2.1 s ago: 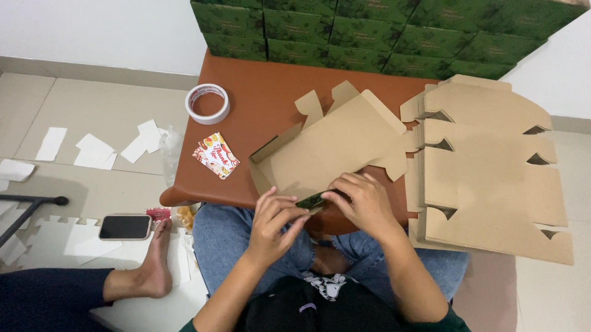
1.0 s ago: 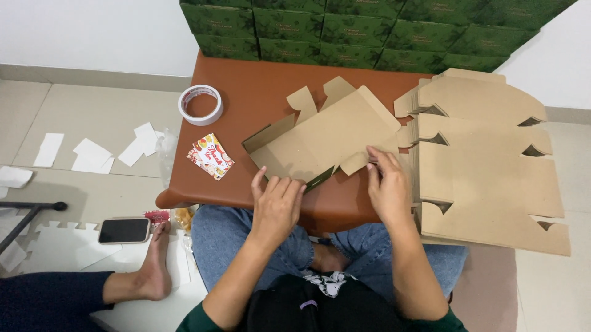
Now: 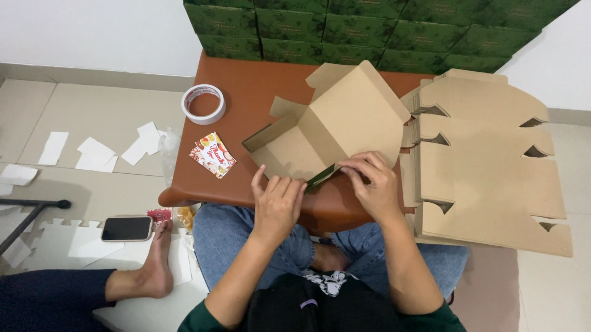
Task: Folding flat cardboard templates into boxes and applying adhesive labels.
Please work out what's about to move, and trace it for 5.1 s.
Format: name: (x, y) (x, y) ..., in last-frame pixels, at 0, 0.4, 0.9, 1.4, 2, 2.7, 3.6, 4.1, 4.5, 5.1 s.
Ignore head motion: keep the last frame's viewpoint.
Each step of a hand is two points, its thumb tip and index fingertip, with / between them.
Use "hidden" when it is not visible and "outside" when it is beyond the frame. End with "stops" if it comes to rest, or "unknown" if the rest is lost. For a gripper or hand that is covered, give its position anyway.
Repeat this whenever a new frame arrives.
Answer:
green and kraft floral cardboard box: (323, 135) (324, 136) (323, 136) (338, 134) (340, 132) (341, 133) (350, 135) (347, 135) (348, 124) (348, 124)
left hand: (303, 183)/(301, 183) (304, 184)/(302, 184) (326, 197)/(321, 187) (296, 207)/(320, 192) (289, 163)/(305, 162) (307, 155)/(309, 156) (312, 172)/(330, 156) (301, 171)/(318, 146) (211, 158)/(204, 139) (205, 150)/(195, 138)
right hand: (345, 165)/(339, 164) (345, 167)/(338, 168) (345, 169)/(336, 175) (368, 175)/(356, 156) (335, 191)/(333, 186) (336, 190)/(334, 185) (318, 186)/(325, 179) (335, 200)/(346, 174) (261, 201)/(258, 186) (223, 168)/(228, 152)

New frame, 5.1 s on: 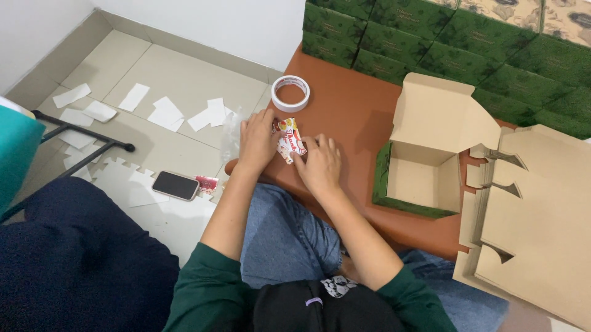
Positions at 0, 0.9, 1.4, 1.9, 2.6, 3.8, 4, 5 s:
green and kraft floral cardboard box: (422, 152) (422, 152) (422, 152) (434, 157) (444, 161) (438, 185) stops
Thank You sticker label: (292, 138) (443, 178) (424, 185) (435, 182) (435, 182) hidden hidden hidden
Thank You sticker label: (283, 148) (305, 141) stops
left hand: (282, 135)/(278, 122) (410, 174)/(414, 159) (396, 168)/(406, 165) (439, 154)/(434, 146) (411, 147)/(411, 104) (402, 204)/(417, 163) (402, 214)/(409, 172) (397, 201)/(400, 200)
right hand: (295, 157)/(303, 144) (459, 188)/(464, 175) (436, 178)/(431, 165) (484, 145)/(488, 143) (510, 159)/(524, 135) (474, 223)/(485, 196) (463, 232)/(483, 206) (475, 224)/(474, 221)

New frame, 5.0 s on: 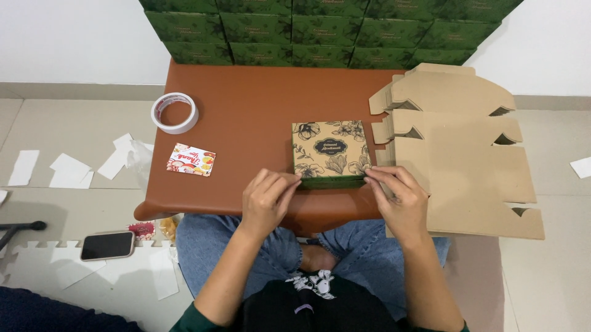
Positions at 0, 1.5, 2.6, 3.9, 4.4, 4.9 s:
green and kraft floral cardboard box: (331, 153) (307, 123) outside outside stops
left hand: (297, 182)/(299, 180) (257, 148)/(264, 148) outside (315, 174)/(315, 150) (316, 173)/(318, 151) (413, 192)/(419, 175)
right hand: (370, 176)/(366, 174) (346, 157)/(339, 150) outside (320, 184)/(324, 154) (322, 185)/(327, 154) (439, 200)/(448, 170)

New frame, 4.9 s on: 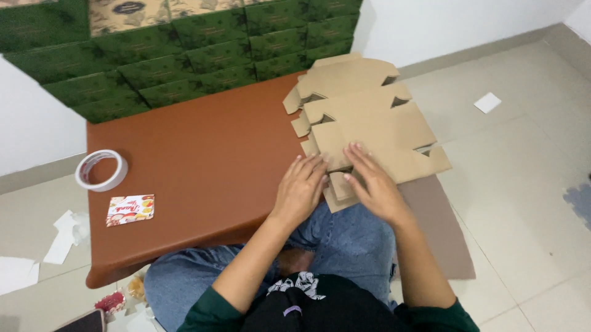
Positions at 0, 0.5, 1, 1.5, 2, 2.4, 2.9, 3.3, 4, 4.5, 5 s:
cardboard box template with green print: (369, 124) (358, 125) (359, 124) (361, 119) (320, 132) (236, 164) (234, 163) (237, 163) (239, 162) (239, 171) (241, 182)
left hand: (326, 177)/(326, 162) (362, 191)/(365, 167) (352, 191)/(351, 175) (364, 173)/(357, 166) (307, 184)/(311, 177) (207, 236)/(213, 228) (201, 208)/(197, 207) (199, 214)/(207, 199) (207, 209)/(185, 181) (228, 260)/(210, 203) (175, 242)/(177, 238)
right hand: (347, 177)/(345, 150) (386, 186)/(381, 160) (387, 188)/(380, 161) (389, 182)/(383, 161) (355, 175)/(343, 162) (257, 216)/(252, 213) (252, 195)/(250, 183) (267, 198)/(254, 183) (212, 232)/(211, 195) (275, 234)/(268, 187) (305, 204)/(297, 201)

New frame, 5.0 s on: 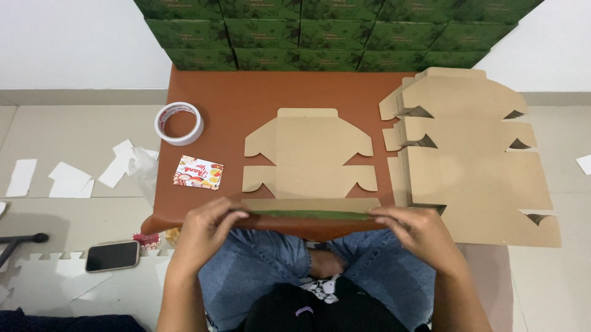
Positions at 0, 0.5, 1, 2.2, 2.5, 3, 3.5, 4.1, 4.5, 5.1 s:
cardboard box template with green print: (309, 168) (309, 167) (308, 172) (313, 172) (322, 144) (301, 163) (302, 158) (283, 172) (284, 177) (286, 171)
left hand: (241, 216)/(244, 213) (251, 164)/(242, 142) (273, 185)/(259, 153) (295, 206)/(280, 152) (280, 156)/(255, 123) (268, 197)/(262, 175) (269, 196)/(262, 174) (270, 196)/(261, 163) (274, 197)/(264, 171) (274, 197)/(265, 171)
right hand: (382, 222)/(374, 214) (361, 183)/(374, 151) (322, 196)/(330, 171) (339, 190)/(349, 160) (326, 179)/(324, 170) (315, 169)/(317, 153) (374, 121)/(377, 110) (280, 208)/(280, 172) (263, 134)/(274, 108) (318, 213)/(336, 170)

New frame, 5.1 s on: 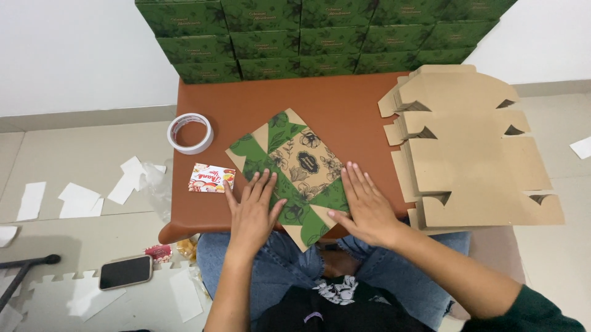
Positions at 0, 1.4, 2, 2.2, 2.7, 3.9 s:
cardboard box template with green print: (295, 175) (307, 132) (304, 139) (309, 134) (307, 136) (304, 139)
left hand: (286, 200)/(275, 177) (288, 197)/(293, 196) (351, 232)/(348, 203) (342, 224)/(329, 189) (340, 225)/(333, 198) (277, 228)/(260, 192)
right hand: (329, 213)/(343, 171) (376, 191)/(369, 180) (367, 211)/(372, 189) (359, 220)/(370, 188) (344, 211)/(341, 190) (329, 225)/(332, 202)

